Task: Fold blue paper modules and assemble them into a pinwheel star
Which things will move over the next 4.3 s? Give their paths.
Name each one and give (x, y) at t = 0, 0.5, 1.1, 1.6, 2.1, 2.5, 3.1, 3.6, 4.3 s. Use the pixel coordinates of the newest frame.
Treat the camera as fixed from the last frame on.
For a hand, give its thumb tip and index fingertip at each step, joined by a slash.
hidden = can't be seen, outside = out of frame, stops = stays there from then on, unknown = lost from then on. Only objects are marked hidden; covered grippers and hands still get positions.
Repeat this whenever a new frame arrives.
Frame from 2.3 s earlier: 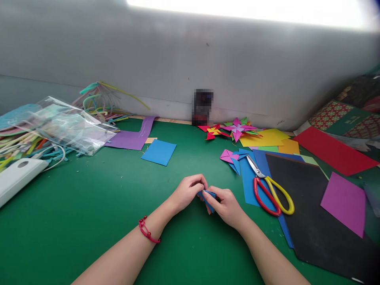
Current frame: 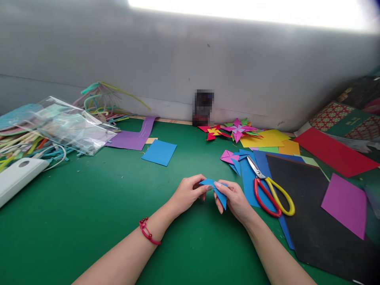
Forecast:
folded blue paper module: (216, 189) (212, 193) (212, 198) (212, 191) (214, 193) (213, 193) (211, 189) (210, 186) (212, 184)
left hand: (211, 186)/(209, 190) (207, 178)/(206, 189) (208, 184)/(206, 191) (207, 181)/(206, 189) (208, 180)/(208, 188) (207, 180)/(205, 190) (208, 179)/(204, 186) (205, 176)/(202, 184) (208, 179)/(208, 188)
right hand: (215, 183)/(215, 197) (211, 185)/(209, 196) (207, 197)/(211, 208) (209, 191)/(212, 204) (212, 186)/(211, 197) (210, 188)/(210, 199) (212, 183)/(212, 196) (216, 179)/(213, 197) (217, 180)/(215, 192)

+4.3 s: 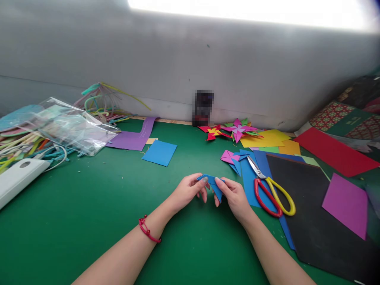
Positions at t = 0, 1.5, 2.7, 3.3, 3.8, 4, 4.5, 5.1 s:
folded blue paper module: (213, 184) (210, 186) (210, 189) (209, 189) (207, 190) (209, 192) (210, 191) (206, 184)
left hand: (208, 179)/(209, 188) (207, 178)/(205, 195) (207, 178)/(203, 198) (206, 177)/(203, 197) (194, 170)/(204, 199) (206, 177)/(204, 198) (206, 179)/(203, 197) (200, 172)/(199, 191)
right hand: (217, 180)/(216, 192) (215, 181)/(211, 195) (213, 184)/(209, 195) (212, 184)/(209, 194) (212, 185)/(208, 196) (212, 185)/(208, 196) (214, 183)/(213, 199) (211, 187)/(209, 201)

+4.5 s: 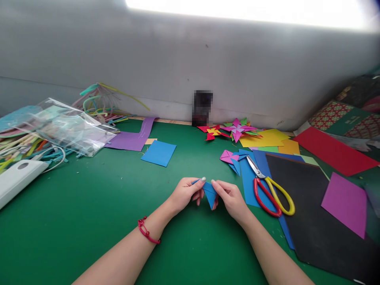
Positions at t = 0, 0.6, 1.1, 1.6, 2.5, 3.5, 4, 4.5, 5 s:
folded blue paper module: (209, 192) (205, 184) (205, 184) (208, 188) (205, 183) (205, 183) (208, 192) stops
left hand: (205, 179)/(202, 197) (199, 172)/(198, 191) (199, 172)/(199, 190) (204, 177)/(201, 195) (199, 172)/(200, 190) (199, 171)/(200, 190) (207, 180)/(205, 198) (205, 177)/(204, 200) (205, 178)/(205, 197)
right hand: (214, 183)/(213, 199) (210, 187)/(209, 201) (212, 185)/(207, 204) (207, 187)/(209, 206) (203, 194)/(210, 211) (205, 193)/(206, 211) (210, 184)/(205, 203) stops

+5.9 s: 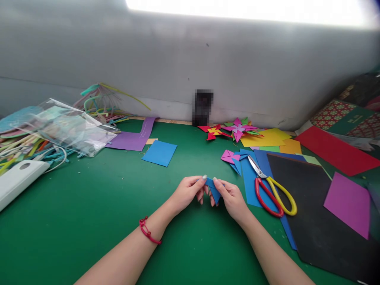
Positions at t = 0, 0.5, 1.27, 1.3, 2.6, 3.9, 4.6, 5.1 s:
folded blue paper module: (212, 188) (212, 187) (212, 187) (212, 187) (213, 192) (212, 190) (207, 179) (206, 179)
left hand: (207, 177)/(207, 194) (205, 176)/(206, 194) (205, 176)/(206, 194) (205, 176)/(206, 194) (208, 180)/(208, 196) (207, 177)/(205, 193) (198, 170)/(198, 186) (198, 169)/(199, 185)
right hand: (215, 181)/(212, 195) (216, 181)/(212, 194) (217, 179)/(211, 194) (217, 180)/(211, 194) (215, 182)/(211, 197) (215, 182)/(210, 196) (209, 187)/(210, 207) (211, 184)/(206, 190)

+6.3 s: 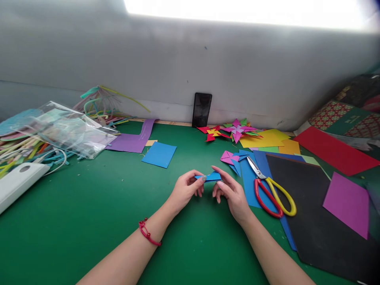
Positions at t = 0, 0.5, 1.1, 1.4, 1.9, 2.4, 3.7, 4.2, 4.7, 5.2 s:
folded blue paper module: (209, 177) (209, 177) (204, 183) (208, 179) (215, 175) (213, 180) (199, 174) (202, 176) stops
left hand: (205, 176)/(206, 180) (210, 184)/(206, 178) (208, 184)/(201, 180) (209, 183)/(202, 183) (208, 182)/(206, 174) (212, 188)/(218, 192) (199, 171)/(200, 180) (202, 173)/(205, 182) (207, 180)/(206, 183) (207, 183)/(206, 184)
right hand: (220, 181)/(214, 168) (219, 183)/(213, 168) (209, 192)/(207, 170) (213, 184)/(214, 167) (217, 179)/(215, 182) (218, 181)/(217, 188) (211, 188)/(205, 181) (211, 190)/(205, 186) (209, 195)/(208, 188) (211, 191)/(211, 188)

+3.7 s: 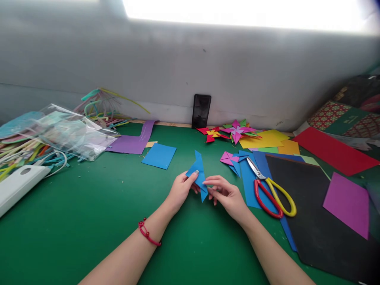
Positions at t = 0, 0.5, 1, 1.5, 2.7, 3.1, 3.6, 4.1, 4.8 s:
folded blue paper module: (199, 175) (202, 177) stops
left hand: (198, 172)/(200, 181) (202, 174)/(205, 183) (207, 182)/(205, 184) (207, 184)/(206, 185) (208, 185)/(209, 189) (210, 187)/(211, 190) (212, 189)/(215, 193) (206, 180)/(208, 188) (208, 182)/(209, 189)
right hand: (211, 189)/(205, 182) (211, 191)/(204, 187) (208, 196)/(208, 190) (211, 193)/(211, 189) (210, 186)/(213, 197) (211, 185)/(213, 199) (213, 183)/(217, 199) (210, 187)/(213, 181) (211, 188)/(213, 188)

